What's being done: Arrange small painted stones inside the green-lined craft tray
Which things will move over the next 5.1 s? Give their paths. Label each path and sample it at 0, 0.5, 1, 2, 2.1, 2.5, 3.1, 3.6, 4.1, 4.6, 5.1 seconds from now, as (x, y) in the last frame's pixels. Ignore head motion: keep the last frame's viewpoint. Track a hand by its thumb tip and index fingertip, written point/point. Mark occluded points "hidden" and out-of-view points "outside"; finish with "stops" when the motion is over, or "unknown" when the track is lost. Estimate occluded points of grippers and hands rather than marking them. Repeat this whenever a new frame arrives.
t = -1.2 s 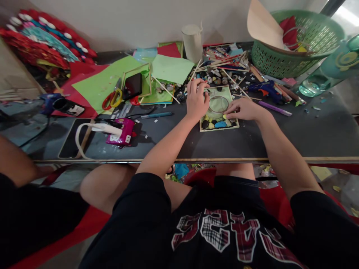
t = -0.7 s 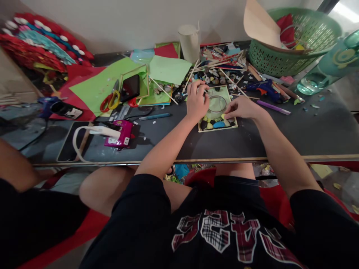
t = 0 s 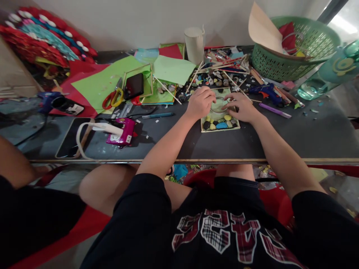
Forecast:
thin white tape roll: (219, 105) (219, 104) (221, 100) (222, 98) (222, 98) (221, 101) (227, 107) stops
left hand: (214, 97)/(215, 104) (216, 99)/(215, 104) (219, 101)/(218, 98) (222, 101)/(219, 99) (223, 102)/(219, 101) (227, 101)/(221, 103) (214, 89)/(216, 93) (196, 82)/(200, 87) (208, 77)/(204, 89) (202, 76)/(204, 87) (206, 78)/(205, 92)
right hand: (227, 110)/(221, 112) (225, 109)/(222, 111) (228, 99)/(227, 102) (224, 101)/(226, 106) (223, 101)/(227, 106) (223, 101)/(226, 107) (229, 97)/(229, 106) (237, 93)/(235, 104) (234, 92)/(235, 104) stops

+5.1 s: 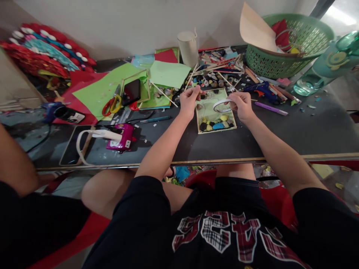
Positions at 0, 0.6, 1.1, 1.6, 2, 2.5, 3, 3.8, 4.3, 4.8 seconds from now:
left hand: (199, 80)/(200, 94) (196, 81)/(195, 86) (205, 94)/(205, 89) (204, 108)/(204, 106) (212, 122)/(215, 118) (212, 119)/(215, 117) (214, 121)/(218, 116) (210, 118)/(214, 114) (213, 119)/(213, 118) (212, 116)/(214, 114)

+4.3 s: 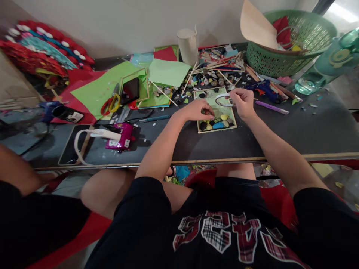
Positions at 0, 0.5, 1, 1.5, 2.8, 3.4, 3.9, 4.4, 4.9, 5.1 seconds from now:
small black stone: hidden hidden hidden hidden hidden (201, 95) (203, 96) (200, 96) (207, 114) (207, 113)
left hand: (213, 118)/(213, 118) (213, 115)/(214, 113) (211, 109)/(211, 112) (210, 115)/(212, 117) (206, 105)/(207, 102) (208, 96)/(207, 93) (211, 99)/(209, 95) (208, 99)/(206, 96) (211, 121)/(214, 117) (209, 116)/(213, 114)

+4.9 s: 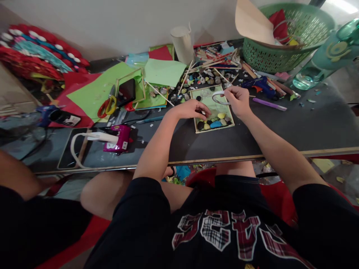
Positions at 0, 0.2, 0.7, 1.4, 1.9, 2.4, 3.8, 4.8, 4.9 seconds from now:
small black stone: (204, 113) (205, 112) (206, 115) (205, 115) (206, 115) (210, 119) (207, 117) stops
left hand: (208, 120)/(211, 116) (206, 114)/(210, 113) (206, 115)/(209, 114) (207, 111)/(210, 112) (206, 116)/(209, 114) (211, 116)/(210, 117) (207, 120)/(205, 117) stops

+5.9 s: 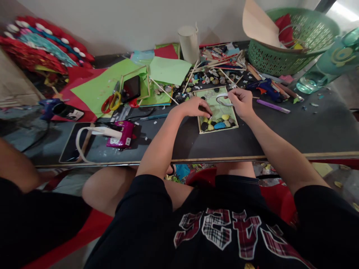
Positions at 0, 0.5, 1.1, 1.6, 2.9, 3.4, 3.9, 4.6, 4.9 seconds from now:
thin white tape roll: (225, 99) (224, 99) (220, 97) (220, 101) (217, 102) stops
small black stone: (210, 116) (209, 117) (209, 117) (209, 117) (209, 117) (209, 117) (210, 116) (212, 106) (213, 106)
left hand: (210, 118)/(211, 116) (212, 112)/(212, 110) (217, 99)/(217, 92) (222, 102)/(220, 101) (216, 95)/(215, 97) (219, 98)/(220, 100) (211, 122)/(204, 117) (213, 108)/(211, 107) (212, 107)/(212, 107)
right hand: (225, 92)/(227, 101) (226, 92)/(227, 101) (220, 98)/(218, 102) (223, 103)/(223, 105) (219, 97)/(218, 93) (220, 96)/(222, 97) (223, 94)/(225, 96) (229, 93)/(226, 94) (217, 106)/(217, 103)

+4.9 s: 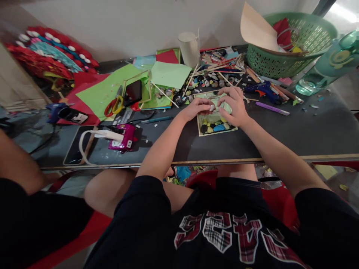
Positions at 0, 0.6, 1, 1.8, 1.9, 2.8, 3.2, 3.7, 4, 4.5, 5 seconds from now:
left hand: (212, 110)/(211, 109) (214, 108)/(213, 110) (215, 109)/(213, 110) (216, 110)/(213, 113) (216, 110)/(213, 114) (216, 119)/(215, 119) (215, 106)/(215, 106) stops
right hand: (216, 109)/(216, 106) (214, 111)/(214, 109) (213, 108)/(215, 108) (213, 106)/(216, 105) (213, 107)/(216, 105) (213, 118)/(214, 115) (213, 106)/(214, 99) (213, 107)/(214, 104) stops

